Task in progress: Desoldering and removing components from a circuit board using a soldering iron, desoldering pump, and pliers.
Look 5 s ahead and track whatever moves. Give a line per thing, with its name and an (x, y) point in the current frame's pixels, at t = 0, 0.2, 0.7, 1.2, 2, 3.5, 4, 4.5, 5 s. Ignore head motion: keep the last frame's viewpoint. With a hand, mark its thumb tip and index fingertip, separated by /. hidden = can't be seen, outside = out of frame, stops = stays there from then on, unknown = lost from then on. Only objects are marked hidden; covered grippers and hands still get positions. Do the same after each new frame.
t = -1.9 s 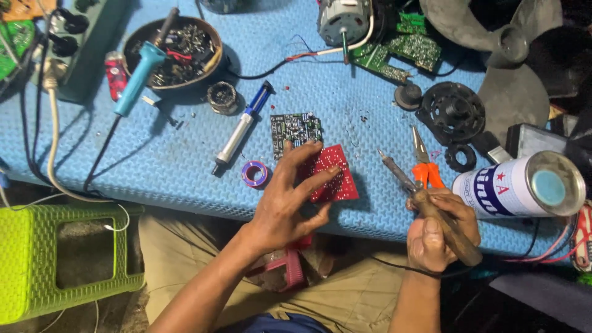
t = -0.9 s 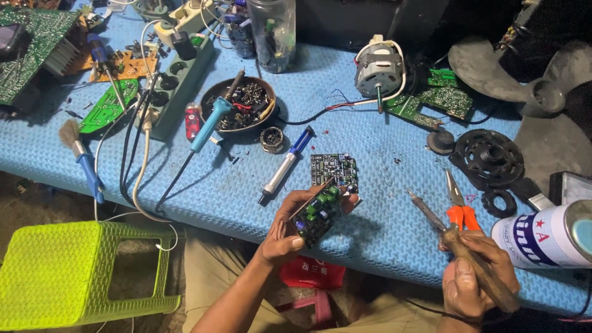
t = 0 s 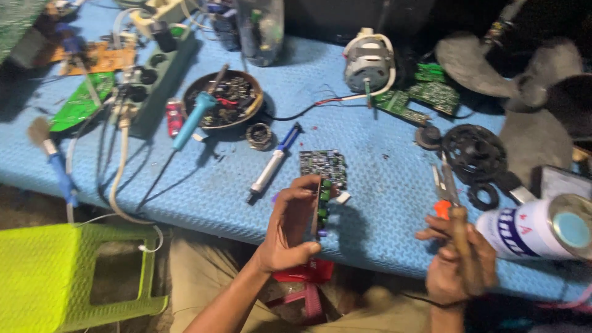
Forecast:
red circuit board: (321, 210) (363, 228) (375, 238) (367, 232) (359, 217) stops
wooden-handled soldering iron: (459, 225) (429, 244) (428, 239) (416, 221) (431, 252) (422, 252) stops
left hand: (316, 248)/(311, 197) (363, 252)/(349, 221) (368, 237)/(370, 214) (367, 223)/(366, 201) (360, 207)/(359, 189) stops
right hand: (466, 250)/(471, 226) (381, 263)/(431, 251) (390, 253)/(430, 242) (387, 236)/(417, 218) (434, 265)/(438, 248) (426, 264)/(428, 248) stops

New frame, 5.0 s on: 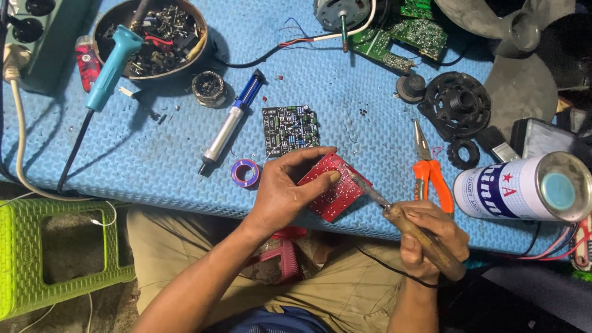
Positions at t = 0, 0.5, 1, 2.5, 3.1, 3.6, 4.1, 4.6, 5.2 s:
red circuit board: (332, 187) (333, 186) (333, 186) (331, 186) (333, 182) (329, 181) (329, 177) (333, 176) (336, 175)
wooden-handled soldering iron: (401, 221) (410, 221) (415, 219) (410, 220) (421, 215) (425, 215) stops
left hand: (336, 174)/(334, 152) (336, 175)/(334, 152) (335, 174)/(334, 151) (336, 174)/(333, 151) (333, 169)/(331, 147) (325, 163)/(326, 141) (322, 161)/(322, 140) (325, 162)/(320, 141) (328, 166)/(322, 145)
right hand: (404, 236)/(410, 218) (413, 239)/(421, 219) (424, 245)/(433, 217) (414, 241)/(413, 220) (428, 244)/(442, 217) (434, 244)/(447, 219) (431, 240)/(445, 219) (434, 236)/(445, 217) (432, 234)/(445, 214)

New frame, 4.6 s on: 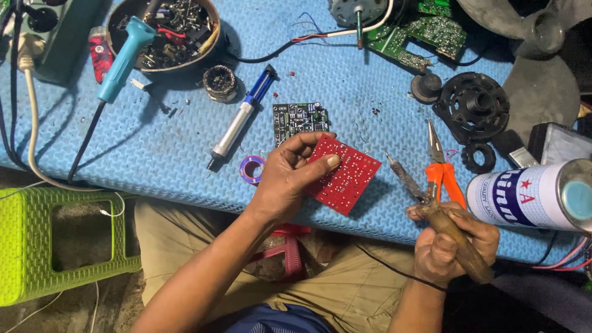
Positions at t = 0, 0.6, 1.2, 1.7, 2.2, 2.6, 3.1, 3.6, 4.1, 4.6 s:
red circuit board: (343, 175) (346, 175) (348, 176) (348, 171) (346, 170) (349, 163) (350, 160) stops
wooden-handled soldering iron: (436, 216) (437, 217) (439, 216) (440, 212) (453, 199) (452, 194) (448, 194) (447, 193) (447, 193) (456, 187)
right hand: (445, 241)/(457, 222) (444, 239)/(457, 219) (449, 236)/(460, 220) (449, 231)/(461, 217) (442, 220)/(473, 204) (450, 210)/(469, 200) (443, 212)/(467, 200) (437, 223)/(463, 197) (434, 222)/(464, 196) (441, 222)/(473, 199)

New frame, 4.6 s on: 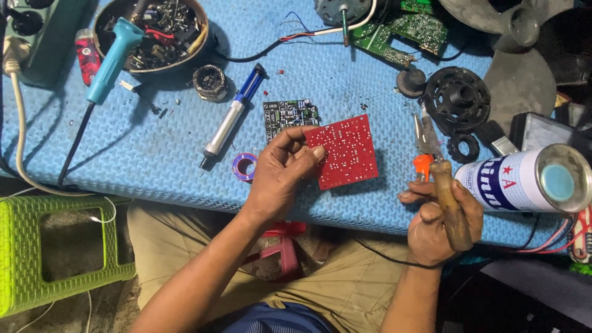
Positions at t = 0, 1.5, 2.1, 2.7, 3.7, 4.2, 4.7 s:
red circuit board: (341, 152) (358, 177) (353, 178) (355, 177) (343, 162) (332, 166) (334, 169)
wooden-handled soldering iron: (442, 177) (423, 173) (427, 176) (427, 173) (412, 172) (409, 175) (392, 313)
left hand: (321, 155)/(315, 133) (323, 189)/(332, 184) (324, 184)/(335, 181) (325, 181)/(336, 182) (324, 157)/(324, 136) (320, 154)/(317, 127) (230, 121)/(229, 94)
right hand: (430, 210)/(459, 187) (395, 179)/(421, 177) (397, 186)/(428, 179) (397, 184)/(428, 179) (378, 193)/(409, 178) (395, 192)/(408, 178) (359, 320)/(364, 308)

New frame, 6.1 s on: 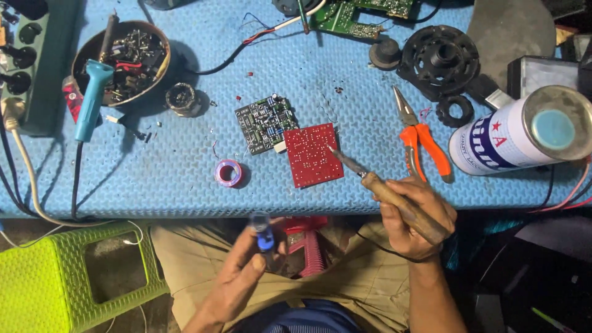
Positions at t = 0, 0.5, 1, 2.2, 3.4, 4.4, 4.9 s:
blue and silver desoldering pump: (264, 236) (274, 254) (289, 246) (330, 115) (306, 180) (324, 126) (266, 153)
left hand: (265, 255)/(279, 229) (267, 269)/(287, 266) (288, 249)/(296, 240) (336, 146)/(332, 92) (298, 184)/(313, 201) (333, 154)/(340, 111) (289, 175)/(296, 136)

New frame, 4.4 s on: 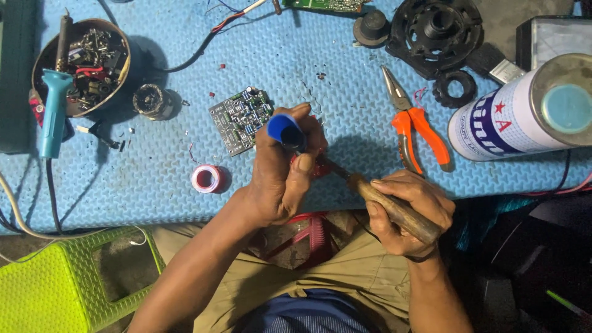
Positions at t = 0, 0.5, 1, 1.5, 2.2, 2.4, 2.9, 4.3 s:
blue and silver desoldering pump: (288, 133) (218, 173) (254, 217) (236, 154) (290, 129) (306, 116) (227, 213) (277, 146)
left hand: (305, 160)/(308, 112) (255, 191)/(258, 146) (236, 218)/(263, 241) (261, 186)/(266, 148) (306, 157)/(305, 108) (310, 147)/(319, 100) (227, 233)/(264, 219) (300, 171)/(299, 121)
right hand: (376, 200)/(379, 184) (384, 199)/(393, 184) (374, 199)/(379, 182) (373, 198)/(377, 182) (375, 198)/(378, 183) (387, 206)/(393, 186) (382, 203)/(386, 184) (378, 202)/(381, 186)

